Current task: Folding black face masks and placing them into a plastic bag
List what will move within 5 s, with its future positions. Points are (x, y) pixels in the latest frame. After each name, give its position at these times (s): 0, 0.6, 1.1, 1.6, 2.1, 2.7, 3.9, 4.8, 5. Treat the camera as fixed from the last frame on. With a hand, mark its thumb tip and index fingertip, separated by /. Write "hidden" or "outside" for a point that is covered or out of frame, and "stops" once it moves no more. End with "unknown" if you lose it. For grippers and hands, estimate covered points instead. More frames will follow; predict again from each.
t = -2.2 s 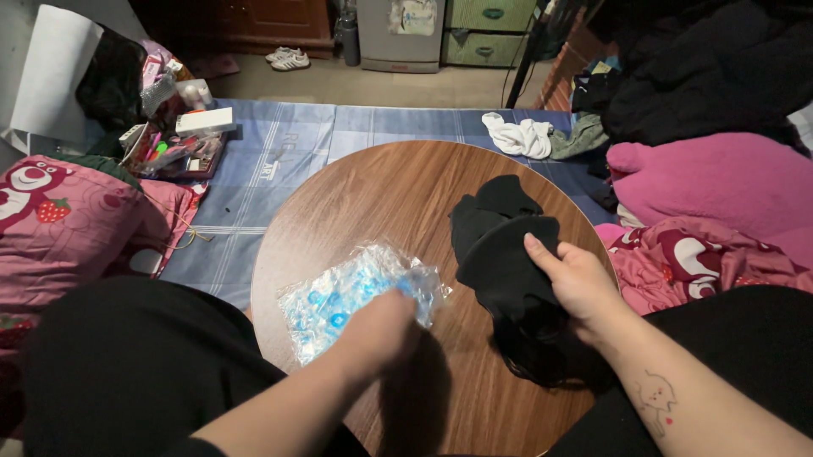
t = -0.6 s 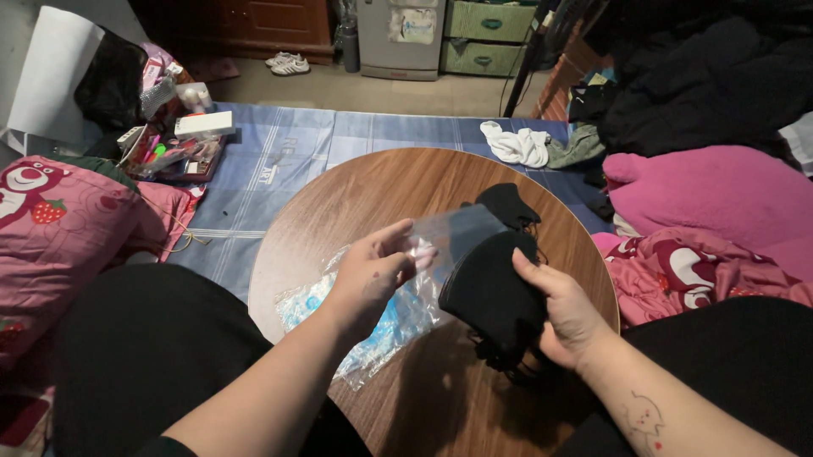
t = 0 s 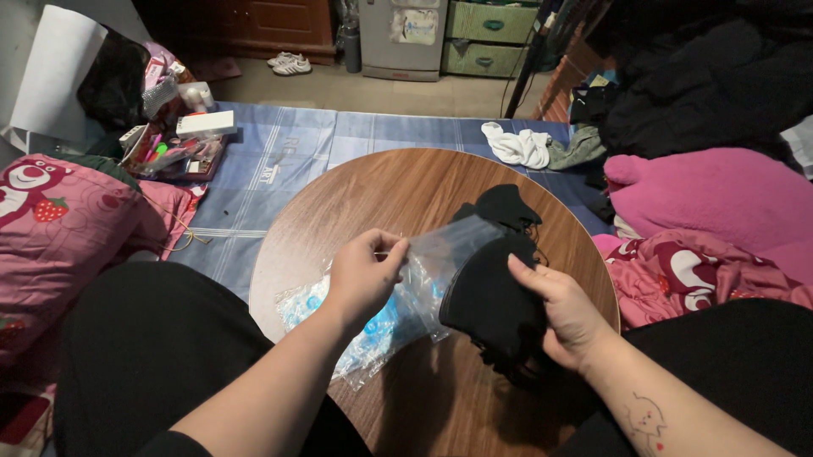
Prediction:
stack of black face masks: (493, 298) (485, 305) (485, 307) (486, 307) (487, 309) (493, 308) (461, 336) (457, 335) (468, 335)
clear plastic bag: (451, 256) (439, 270) (432, 275) (431, 263) (439, 271) (454, 260) (455, 267) (451, 271) (447, 265)
left hand: (406, 245)/(406, 250) (391, 245)/(391, 255) (377, 236)/(380, 247) (366, 244)/(377, 251) (404, 240)/(406, 248) (402, 229)/(424, 239) (456, 272)/(453, 291) (455, 271)/(457, 284) (459, 274)/(470, 276)
right hand: (511, 255)/(500, 267) (494, 270)/(489, 283) (491, 273)/(487, 283) (494, 272)/(489, 283) (494, 272)/(490, 282) (499, 275)/(502, 281) (466, 340)/(468, 324) (467, 329)/(476, 319) (469, 316)/(477, 315)

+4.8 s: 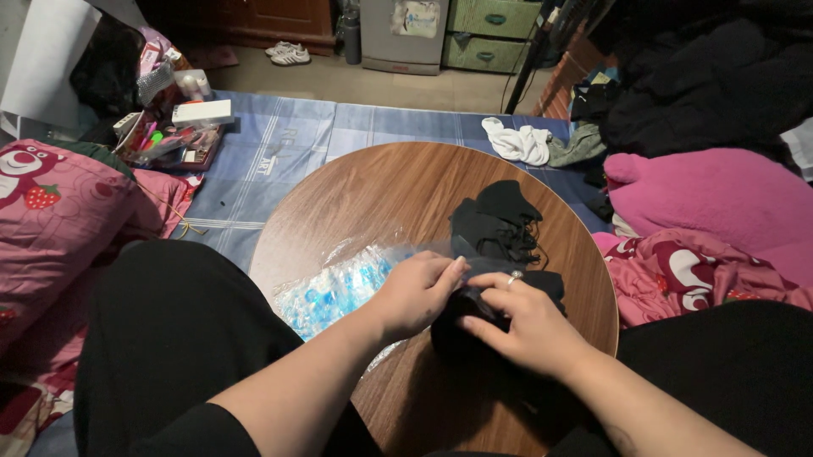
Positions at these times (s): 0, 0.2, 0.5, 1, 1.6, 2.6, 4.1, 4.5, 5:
stack of black face masks: (460, 330) (470, 330) (476, 325) (482, 329) (501, 309) (502, 316) (498, 272) (490, 282) (480, 231)
clear plastic bag: (455, 267) (451, 261) (447, 253) (447, 246) (452, 256) (469, 259) (504, 283) (503, 290) (485, 235)
left hand: (459, 266)/(460, 279) (464, 269)/(473, 272) (464, 269)/(478, 256) (472, 277)/(488, 259) (477, 276)/(490, 265) (489, 287)/(498, 276) (447, 245)/(445, 239) (463, 256)/(456, 277) (444, 221)/(443, 225)
right hand: (470, 324)/(479, 315) (472, 312)/(479, 311) (475, 293)/(476, 289) (486, 294)/(481, 285) (505, 272)/(492, 275) (496, 283)/(497, 276) (512, 256)/(512, 248) (515, 274)/(513, 258) (570, 241)/(556, 252)

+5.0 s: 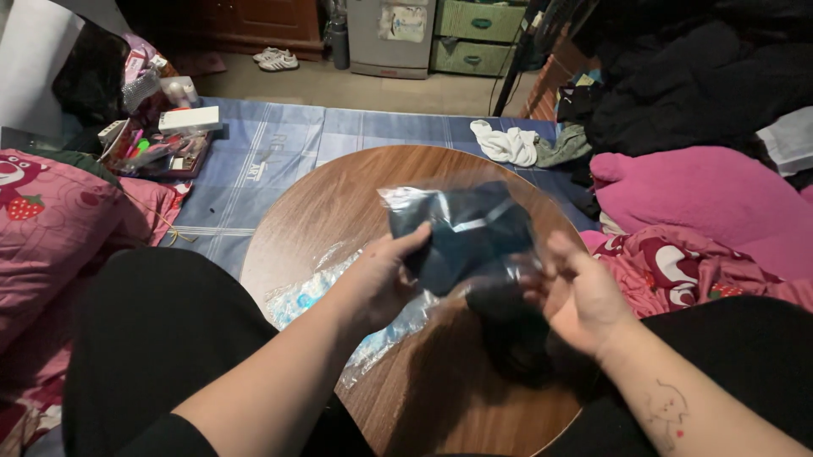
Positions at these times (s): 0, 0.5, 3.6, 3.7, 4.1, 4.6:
stack of black face masks: (465, 234) (502, 244) hidden hidden hidden hidden
clear plastic bag: (470, 237) (507, 242) hidden hidden hidden hidden
black face mask: hidden hidden (513, 317) (513, 317) (513, 317) (501, 303)
left hand: (428, 225)/(429, 229) (459, 247)/(470, 259) (389, 234)/(401, 246) (387, 236)/(399, 250) (389, 240)/(398, 253) (399, 245)/(406, 261)
right hand: (553, 241)/(540, 252) (538, 253)/(523, 246) unknown

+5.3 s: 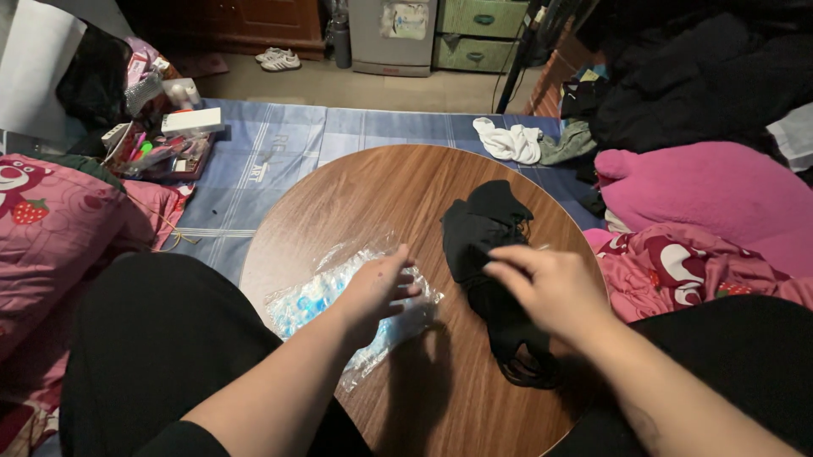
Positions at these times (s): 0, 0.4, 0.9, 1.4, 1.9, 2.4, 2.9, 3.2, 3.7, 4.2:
black face mask: (500, 292) (469, 303) (391, 239) (406, 250) (411, 256) (438, 274) (453, 290) (454, 290) (402, 245) (402, 247)
black face mask: hidden hidden (511, 302) (510, 299) (529, 291) (474, 285) (474, 300) (475, 301) (408, 245) (409, 247)
left hand: (407, 239)/(412, 263) (470, 259)/(482, 285) (391, 217)/(395, 223) (405, 231)/(411, 231) (404, 239)/(413, 238) (455, 269)/(462, 269) (467, 262)/(474, 270) (465, 264)/(474, 278) (385, 224)/(403, 231) (386, 232)/(404, 230)
right hand: (501, 266)/(495, 255) (476, 273)/(476, 266) (479, 321)/(514, 295) (491, 317)/(505, 301) (529, 272)/(529, 264) (471, 267)/(480, 262) (468, 280)/(483, 277) (467, 275)/(480, 281) (496, 308)/(521, 291) (497, 324)/(517, 290)

